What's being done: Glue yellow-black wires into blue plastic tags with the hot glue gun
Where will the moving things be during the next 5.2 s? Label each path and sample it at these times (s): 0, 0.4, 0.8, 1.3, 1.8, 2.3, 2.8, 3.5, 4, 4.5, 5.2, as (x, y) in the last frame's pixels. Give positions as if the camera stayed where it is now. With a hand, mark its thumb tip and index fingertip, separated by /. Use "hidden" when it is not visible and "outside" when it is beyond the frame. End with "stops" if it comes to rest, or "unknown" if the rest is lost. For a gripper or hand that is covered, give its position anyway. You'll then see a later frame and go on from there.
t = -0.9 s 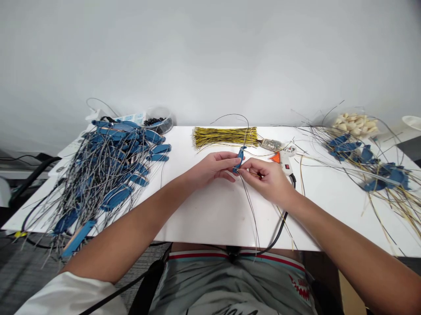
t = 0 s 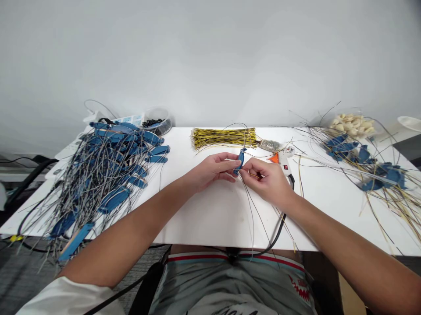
left hand: (242, 163)/(243, 161) (243, 163)/(241, 162) (239, 160)/(243, 162) (239, 166)/(239, 165) (239, 167)/(244, 163) (240, 167)/(245, 162) (241, 169)/(249, 167) (241, 167)/(250, 165) (242, 168)/(251, 164) (241, 167)/(249, 162) (238, 163)/(250, 158)
right hand: (242, 174)/(246, 178) (244, 174)/(251, 179) (244, 173)/(251, 178) (246, 172)/(253, 177) (246, 171)/(250, 176) (246, 171)/(250, 176) (244, 172)/(251, 177) (245, 169)/(248, 175) (246, 168)/(247, 174) (244, 168)/(250, 175) (244, 168)/(256, 182)

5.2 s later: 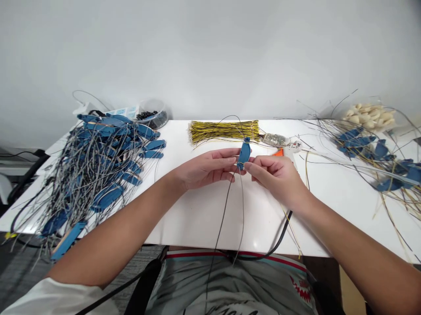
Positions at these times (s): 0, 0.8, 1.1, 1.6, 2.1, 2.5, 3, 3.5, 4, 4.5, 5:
blue plastic tag with wires: (244, 155) (241, 155) (241, 158) (242, 161) (242, 163) (241, 163) (244, 168) (241, 168) (242, 162) stops
left hand: (237, 160)/(252, 154) (236, 157)/(239, 160) (236, 157)/(236, 166) (238, 160)/(235, 168) (240, 163)/(236, 171) (237, 163)/(238, 172) (238, 161)/(241, 176) (242, 158)/(241, 174) (240, 159)/(236, 165) (240, 154)/(239, 164) (239, 158)/(240, 166)
right hand: (245, 166)/(257, 182) (244, 173)/(259, 188) (243, 173)/(259, 189) (238, 182)/(258, 194) (239, 185)/(257, 195) (239, 185)/(257, 197) (241, 189)/(260, 199) (240, 190)/(258, 196) (241, 184)/(256, 190) (242, 183)/(254, 190) (238, 188)/(250, 194)

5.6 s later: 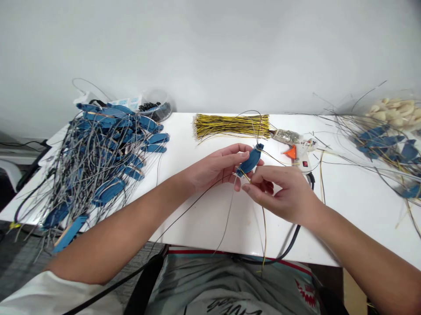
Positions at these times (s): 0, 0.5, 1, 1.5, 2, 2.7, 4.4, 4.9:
left hand: (252, 153)/(258, 158) (253, 154)/(259, 150) (253, 154)/(258, 150) (252, 154)/(256, 149) stops
right hand: (246, 188)/(259, 196) (247, 186)/(260, 194) (246, 187)/(260, 195) (246, 184)/(260, 193) (282, 168)/(273, 141) (321, 176)/(295, 189) unknown

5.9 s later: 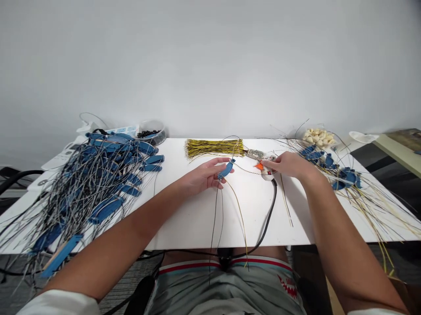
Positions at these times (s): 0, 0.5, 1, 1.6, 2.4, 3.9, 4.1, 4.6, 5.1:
blue plastic tag with wires: (227, 169) (226, 170) (227, 171) (225, 168) (219, 159) stops
white hot glue gun with orange trigger: (263, 160) (261, 156) (276, 142) (300, 120) (333, 119) (247, 170) stops
left hand: (227, 165)/(231, 162) (227, 166)/(231, 162) (228, 167)/(231, 163) (224, 163)/(228, 159) (218, 154)/(221, 153) (220, 157)/(221, 153) stops

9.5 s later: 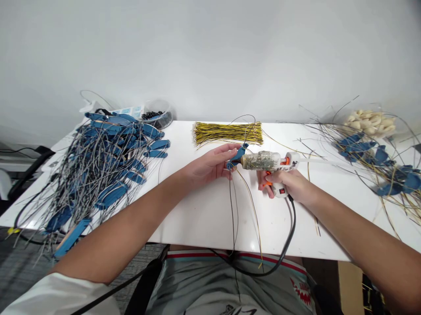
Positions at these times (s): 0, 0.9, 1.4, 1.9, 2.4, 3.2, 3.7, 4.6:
white hot glue gun with orange trigger: (270, 165) (270, 164) (269, 164) (269, 164) (269, 163) (273, 165) (269, 166) (291, 143)
left hand: (238, 151)/(246, 151) (238, 149)/(243, 148) (237, 149)/(242, 147) (237, 149)/(241, 147) stops
right hand: (266, 180)/(264, 184) (266, 179)/(264, 184) (264, 177)/(262, 183) (263, 177)/(262, 184) (264, 177)/(263, 183) (267, 180)/(264, 183) (267, 183)/(262, 186) (282, 153)/(274, 158)

